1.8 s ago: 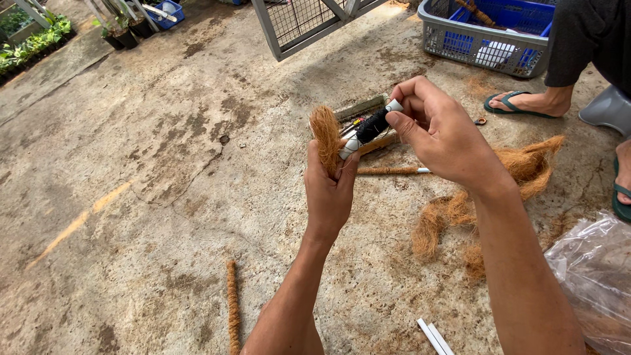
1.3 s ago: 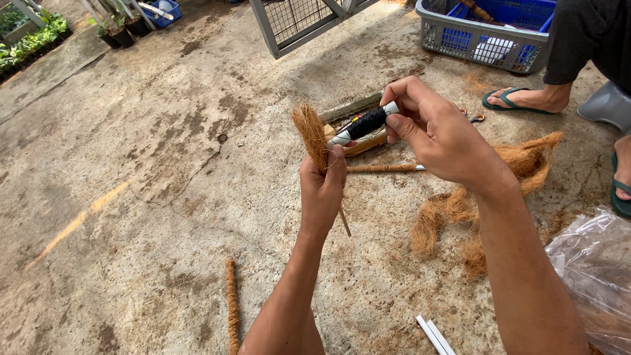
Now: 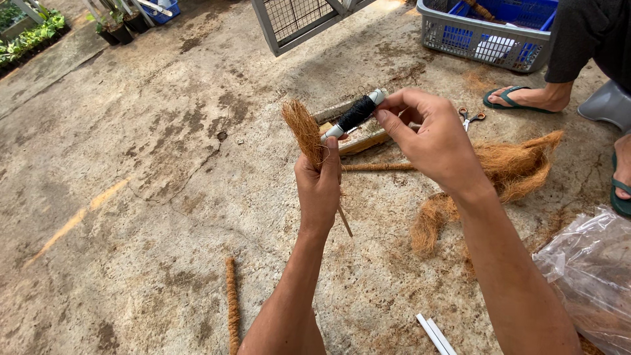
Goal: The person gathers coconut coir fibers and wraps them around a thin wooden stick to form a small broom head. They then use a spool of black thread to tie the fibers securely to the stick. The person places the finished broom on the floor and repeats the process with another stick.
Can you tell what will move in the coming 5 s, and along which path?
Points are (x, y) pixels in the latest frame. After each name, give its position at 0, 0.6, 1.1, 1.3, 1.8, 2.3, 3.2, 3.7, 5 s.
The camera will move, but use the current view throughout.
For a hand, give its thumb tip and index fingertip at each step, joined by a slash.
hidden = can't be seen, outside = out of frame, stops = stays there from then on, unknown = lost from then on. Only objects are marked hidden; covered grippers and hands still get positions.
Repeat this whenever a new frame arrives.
coir fiber bundle on thin wooden stick: (314, 155) (314, 154) (317, 155) (318, 155) (315, 153) (319, 155) (320, 155) (314, 154) (300, 151)
spool of black thread on white tube: (356, 113) (355, 113) (359, 115) (361, 116) (356, 113) (361, 116) (365, 119) (359, 119) (336, 111)
left hand: (331, 143)/(344, 154) (332, 143)/(350, 144) (334, 143)/(348, 155) (335, 143)/(351, 144) (331, 144)/(350, 146) (336, 145)/(350, 158) (336, 142)/(347, 162) (328, 139)/(351, 142) (312, 135)/(334, 136)
right hand: (379, 119)/(374, 118) (380, 116)/(374, 115) (385, 114)/(380, 115) (387, 108)/(381, 116) (387, 119)/(376, 126) (386, 119)/(381, 120) (391, 122)/(388, 130) (398, 116)/(391, 126) (371, 184)/(387, 195)

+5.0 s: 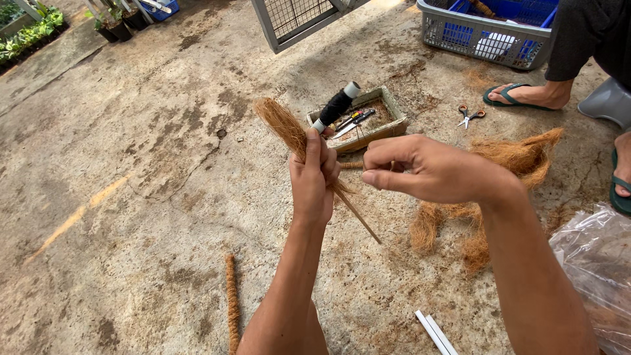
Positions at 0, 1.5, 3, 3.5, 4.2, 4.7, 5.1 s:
coir fiber bundle on thin wooden stick: (299, 148) (319, 157) (314, 278) (308, 283) stops
spool of black thread on white tube: (335, 107) (363, 109) outside (391, 327) (394, 330) (391, 329) (392, 337)
left hand: (311, 132)/(333, 134) (343, 143)/(344, 127) (316, 286)/(315, 260) (385, 336)/(389, 333) (387, 342)/(389, 324) (383, 340)/(384, 320) (387, 347)/(386, 330)
right hand: (370, 181)/(386, 192) (393, 104)/(403, 100) outside (400, 330)/(398, 318) (412, 338)/(414, 333) (401, 346)/(407, 327) (400, 342)/(406, 336)

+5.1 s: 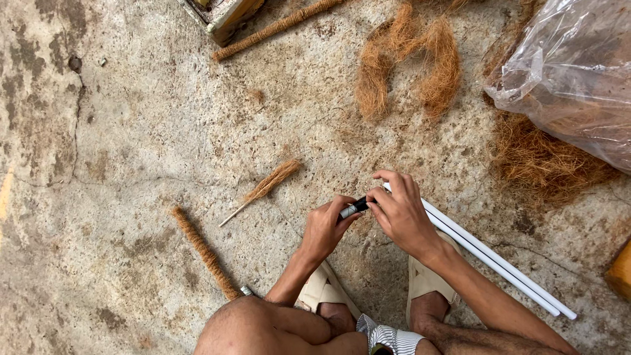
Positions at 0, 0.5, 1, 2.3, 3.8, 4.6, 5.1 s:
left hand: (358, 215)/(352, 201) (356, 214)/(355, 203) (359, 213)/(357, 202) (355, 211)/(349, 200) (346, 200)/(345, 204) (350, 201)/(346, 205) (354, 210)/(347, 206)
right hand: (368, 207)/(372, 199) (369, 209)/(373, 203) (372, 207)/(374, 206) (373, 203)/(373, 205) (373, 202)/(380, 188) (378, 199)/(380, 198) (381, 194)/(382, 194)

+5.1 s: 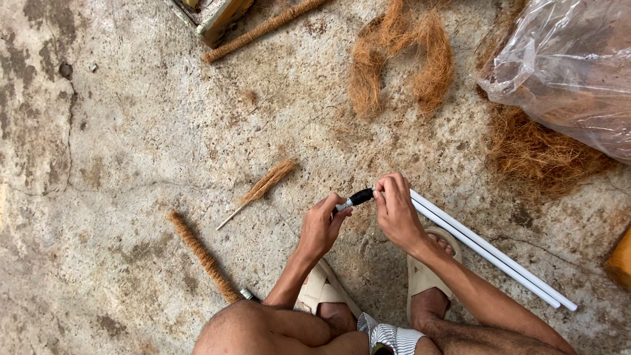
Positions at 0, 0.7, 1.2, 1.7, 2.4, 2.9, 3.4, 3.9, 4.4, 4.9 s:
spool of black thread on white tube: (359, 198) (358, 195) (361, 199) (363, 197) (352, 198) (353, 195) (354, 195) (355, 191) (351, 193) (348, 191)
left hand: (349, 209)/(341, 205) (349, 207)/(340, 205) (356, 209)/(350, 209) (350, 212)/(350, 209) (349, 206)/(346, 203) (350, 206)/(347, 204) (350, 206)/(349, 204) (341, 202)/(338, 198) (338, 201)/(336, 200) (335, 199)/(333, 199)
right hand: (376, 192)/(377, 192) (369, 196)/(373, 197) (365, 197)/(368, 197) (371, 191)/(371, 193) (362, 199)/(359, 192) (356, 197)/(349, 182) (359, 196)/(349, 186) (366, 195)/(361, 180) (361, 201)/(365, 180) (363, 197)/(366, 191)

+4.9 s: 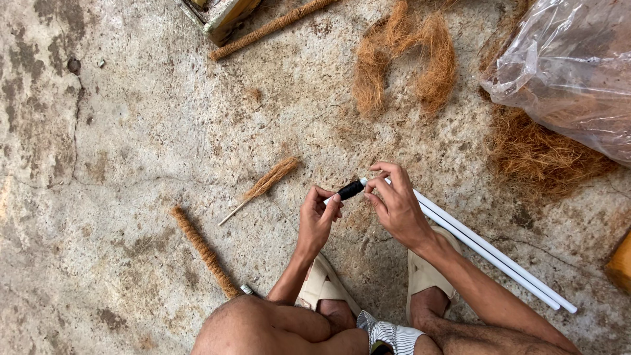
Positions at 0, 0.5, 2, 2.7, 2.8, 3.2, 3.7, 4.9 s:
left hand: (337, 197)/(334, 198) (338, 197)/(336, 200) (340, 197)/(338, 202) (334, 196)/(340, 203) (333, 196)/(341, 202) (332, 196)/(346, 210) (340, 200)/(349, 202) (348, 204)/(339, 203)

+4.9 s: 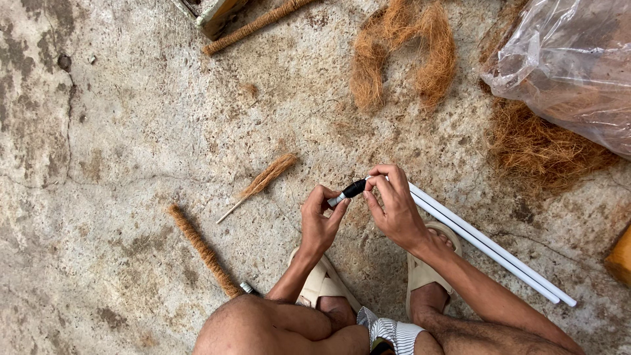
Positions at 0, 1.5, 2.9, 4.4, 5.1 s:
right hand: (364, 194)/(369, 191) (362, 192)/(367, 190) (366, 191)/(370, 181) (366, 193)/(369, 193) (375, 185)/(374, 175)

